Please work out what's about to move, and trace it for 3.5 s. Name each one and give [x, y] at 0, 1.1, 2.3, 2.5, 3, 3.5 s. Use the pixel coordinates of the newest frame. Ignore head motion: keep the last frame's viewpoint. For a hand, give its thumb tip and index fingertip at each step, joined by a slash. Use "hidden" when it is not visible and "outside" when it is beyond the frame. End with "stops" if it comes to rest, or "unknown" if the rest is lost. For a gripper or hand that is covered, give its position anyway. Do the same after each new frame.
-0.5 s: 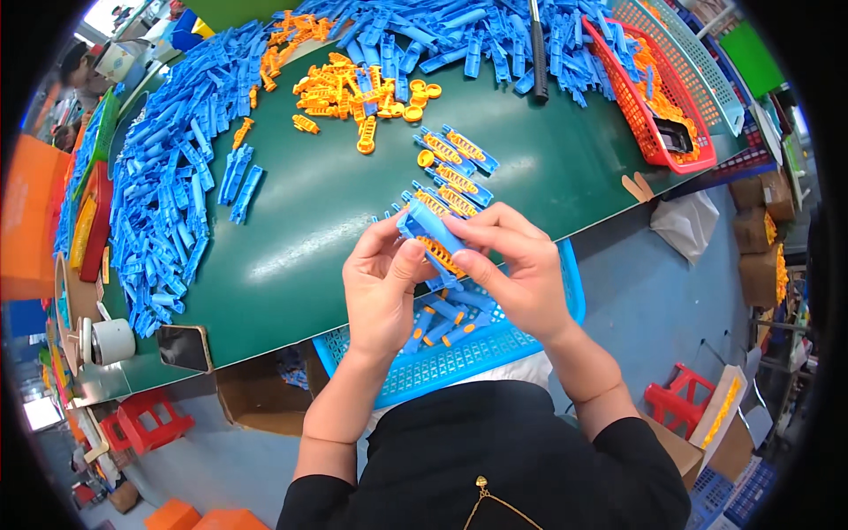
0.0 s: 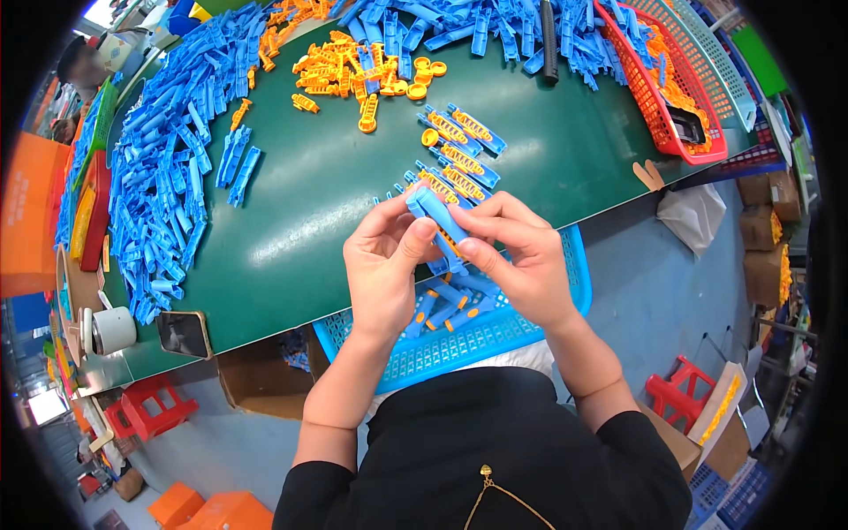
blue plastic toy barrel with orange insert: [441, 225] [412, 233] [420, 224] [422, 219] [424, 220] [430, 250]
left hand: [428, 221]/[423, 185] [389, 249]/[374, 211] [429, 242]/[373, 172] [434, 232]/[390, 159] [449, 254]/[418, 164] [419, 267]/[455, 194]
right hand: [466, 249]/[454, 213] [428, 258]/[438, 225] [455, 259]/[460, 215] [452, 267]/[454, 228] [459, 256]/[445, 235] [453, 303]/[451, 284]

